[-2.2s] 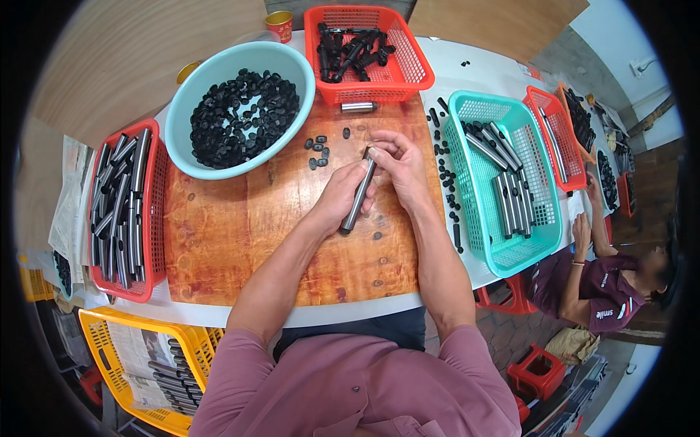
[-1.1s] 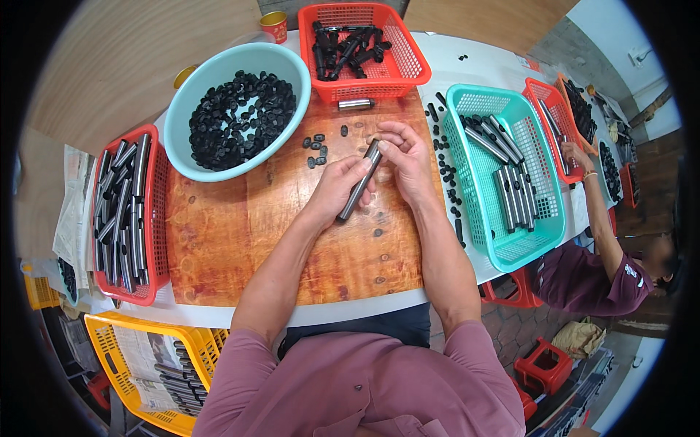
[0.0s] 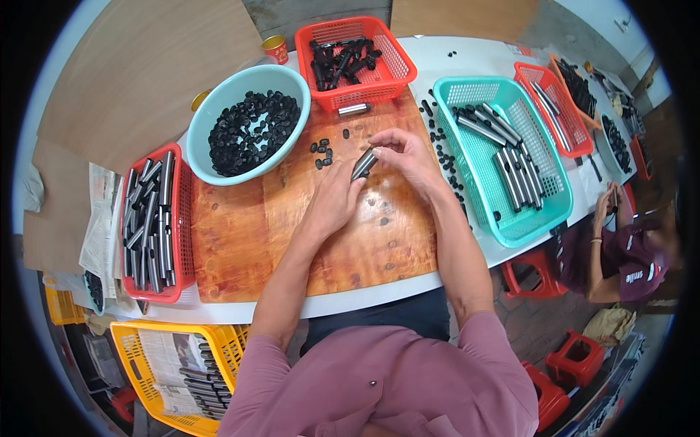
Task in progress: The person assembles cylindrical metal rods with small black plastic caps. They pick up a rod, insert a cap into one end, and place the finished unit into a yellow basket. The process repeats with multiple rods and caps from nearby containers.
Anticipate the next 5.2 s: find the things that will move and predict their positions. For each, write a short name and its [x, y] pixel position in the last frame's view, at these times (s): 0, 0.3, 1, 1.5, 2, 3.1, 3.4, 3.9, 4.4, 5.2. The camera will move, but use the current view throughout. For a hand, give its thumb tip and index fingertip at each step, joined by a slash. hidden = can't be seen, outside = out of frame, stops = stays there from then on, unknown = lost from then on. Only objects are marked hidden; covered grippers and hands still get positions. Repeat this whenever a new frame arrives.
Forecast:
steel tube with black end cap: [355, 177] [348, 191] [353, 200] [349, 200] [356, 204] [344, 192] [332, 218] [345, 225] [352, 197] [359, 176]
left hand: [362, 181]/[359, 163] [353, 197]/[349, 176] [359, 203]/[357, 185] [360, 203]/[354, 189] [363, 207]/[358, 195] [351, 192]/[350, 188] [330, 199]/[345, 194] [359, 237]/[347, 222] [366, 208]/[359, 190] [370, 189]/[369, 167]
right hand: [375, 153]/[371, 143] [371, 173]/[365, 162] [372, 174]/[369, 166] [355, 151]/[361, 149] [359, 155]/[364, 150] [383, 134]/[379, 144] [380, 136]/[378, 147] [378, 137]/[374, 148] [377, 140]/[377, 147] [363, 119]/[361, 112]

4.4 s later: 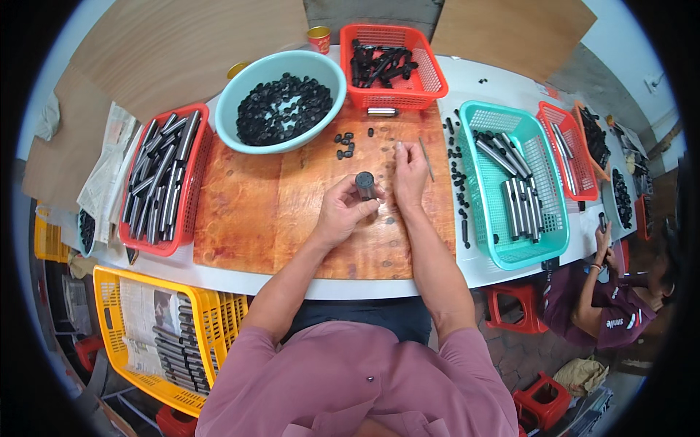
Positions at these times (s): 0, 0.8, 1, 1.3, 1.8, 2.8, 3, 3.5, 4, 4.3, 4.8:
steel tube with black end cap: [366, 190] [377, 173] [380, 171] [384, 170] [385, 176] [382, 177] [382, 177] [380, 178] [389, 180] stops
short steel cylinder tool: [382, 111] [381, 120] [387, 123] [413, 120] [402, 141] [396, 147] [397, 147] [394, 147] [397, 158] [381, 159] [382, 159]
left hand: [378, 203]/[375, 185] [385, 187]/[388, 166] [387, 187]/[391, 169] [389, 188]/[392, 170] [391, 190]/[394, 173] [391, 191]/[395, 172] [391, 190]/[395, 171] [392, 189]/[394, 175] [398, 190]/[390, 181] [396, 187]/[388, 177] [396, 185]/[388, 175]
right hand: [399, 144]/[397, 151] [389, 122]/[389, 116] [391, 127]/[393, 120] [411, 127]/[410, 113] [402, 152]/[401, 129] [392, 157]/[397, 132] [393, 157]/[398, 131] [390, 157]/[394, 127] [385, 127]/[379, 129] [384, 106]/[380, 131] [391, 96]/[388, 128]

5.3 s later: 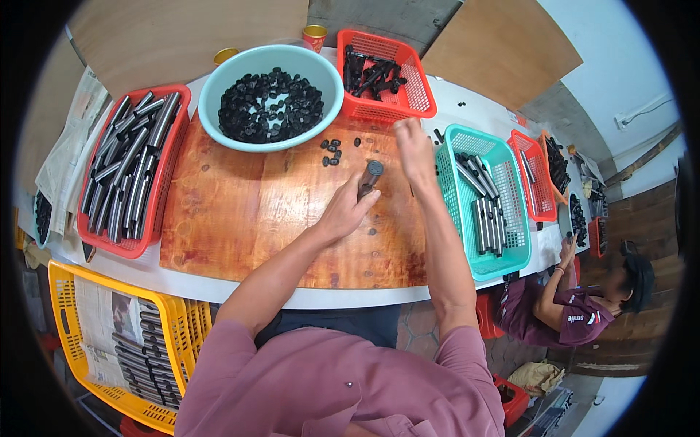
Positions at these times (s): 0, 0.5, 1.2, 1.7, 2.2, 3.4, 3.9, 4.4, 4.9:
steel tube with black end cap: [367, 182] [353, 175] [360, 184] [360, 192] [125, 305] [129, 336] [131, 334] hidden hidden
left hand: [375, 191]/[367, 183] [367, 182]/[363, 178] [373, 191]/[371, 181] [353, 193]/[360, 208] [120, 296]/[121, 292] [123, 324]/[110, 325] [129, 327]/[113, 330] [124, 330]/[111, 334] [103, 322]/[88, 320]
right hand: [399, 121]/[402, 131] [355, 133]/[373, 125] [370, 158]/[379, 147] [383, 156]/[388, 151] [381, 151]/[387, 144] [382, 153]/[387, 146] [381, 155]/[384, 150] [374, 163]/[377, 157] [372, 183]/[379, 173]

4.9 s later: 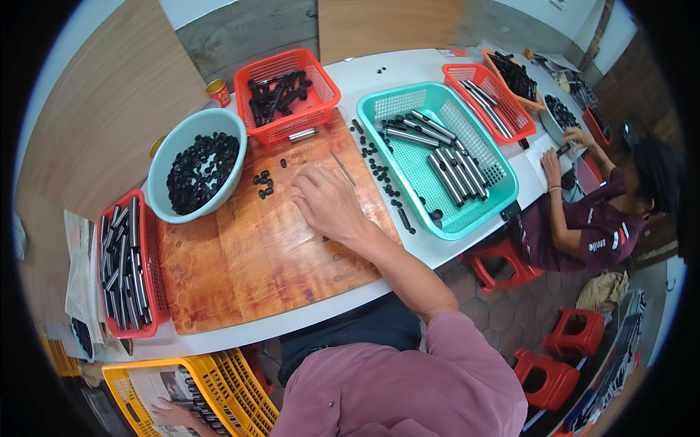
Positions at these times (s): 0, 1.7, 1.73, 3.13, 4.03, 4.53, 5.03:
steel tube with side hole: [444, 180] [299, 186] [299, 185] [300, 193] [302, 192] [307, 197] [301, 196]
thin metal pick: [342, 167] [342, 167] [342, 167] [342, 167] [341, 169] [336, 157] [304, 167]
left hand: [164, 402]/[152, 405] [283, 178]/[299, 167] [284, 179]/[298, 168] [289, 180]/[300, 170] [292, 183]/[305, 171] [294, 186]/[308, 175] [290, 180]/[301, 172]
right hand: [296, 198]/[297, 185] [306, 183]/[296, 185] [304, 183]/[294, 185] [305, 196]/[299, 195] [352, 169]/[357, 167] [338, 155]/[339, 149] [318, 165]/[313, 165]

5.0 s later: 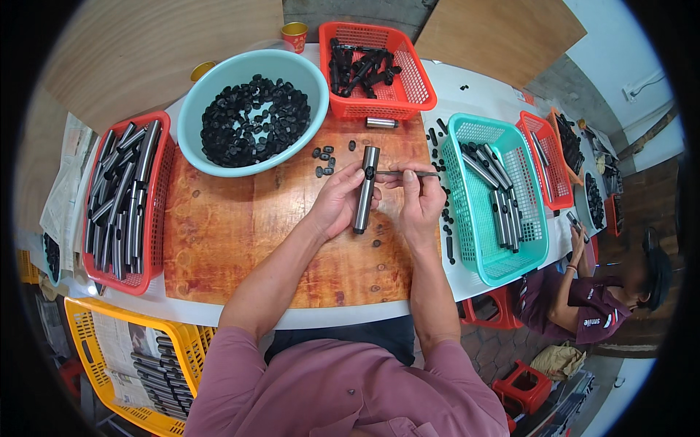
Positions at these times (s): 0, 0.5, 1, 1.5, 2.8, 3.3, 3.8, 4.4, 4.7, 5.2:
steel tube with side hole: [365, 190] [364, 190] [361, 190] [370, 187] [377, 231] [349, 179] [344, 174] [342, 173] [341, 174] [341, 183]
thin metal pick: [406, 173] [401, 178] [400, 178] [423, 176] [409, 180] stops
small black oval cap: [352, 145] [352, 145] [352, 145] [352, 145] [351, 147] hidden hidden [363, 169] stops
left hand: [362, 169]/[375, 165] [362, 169]/[374, 164] [359, 169]/[370, 167] [366, 185]/[375, 175] [379, 228]/[400, 216] [343, 160]/[358, 149] [337, 153]/[348, 148] [334, 149]/[344, 148] [336, 152]/[346, 150] [343, 162]/[350, 158]
right hand: [406, 171]/[400, 167] [400, 175]/[395, 172] [404, 172]/[393, 173] [431, 164]/[420, 169] [357, 156]/[357, 145] [361, 155]/[359, 146] [369, 170]/[370, 166] [377, 171]/[371, 157] [374, 174]/[372, 166] [377, 177]/[374, 172]

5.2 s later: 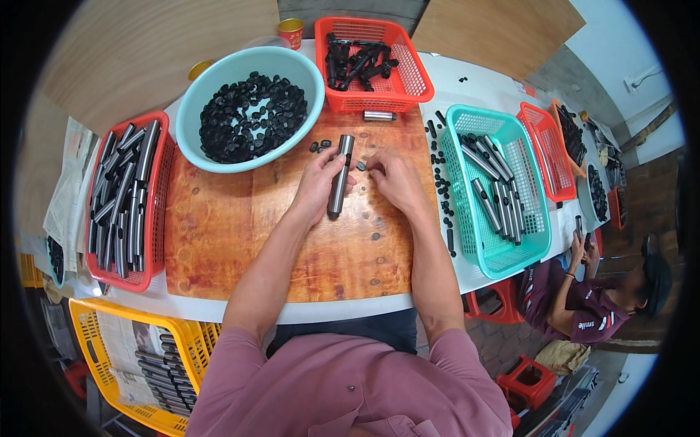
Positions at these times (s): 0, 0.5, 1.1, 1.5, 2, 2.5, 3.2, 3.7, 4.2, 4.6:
steel tube with side hole: [340, 177] [339, 174] [347, 176] [353, 181] [352, 187] [355, 198] [363, 193] [355, 196] [363, 191] [361, 196]
left hand: [341, 156]/[348, 152] [338, 152]/[347, 150] [341, 155]/[355, 151] [349, 159]/[362, 153] [353, 163]/[367, 166] [360, 166]/[374, 184] [371, 172]/[380, 182] [362, 170]/[374, 184] [370, 171]/[376, 184] [365, 198]/[369, 192]
right hand: [376, 170]/[372, 165] [368, 172]/[364, 157] [375, 166]/[379, 154] [365, 170]/[368, 158] [369, 161]/[374, 149] [369, 162]/[364, 150] [380, 158]/[376, 141] [372, 161]/[370, 145] [383, 158]/[379, 140] [381, 173]/[375, 164]

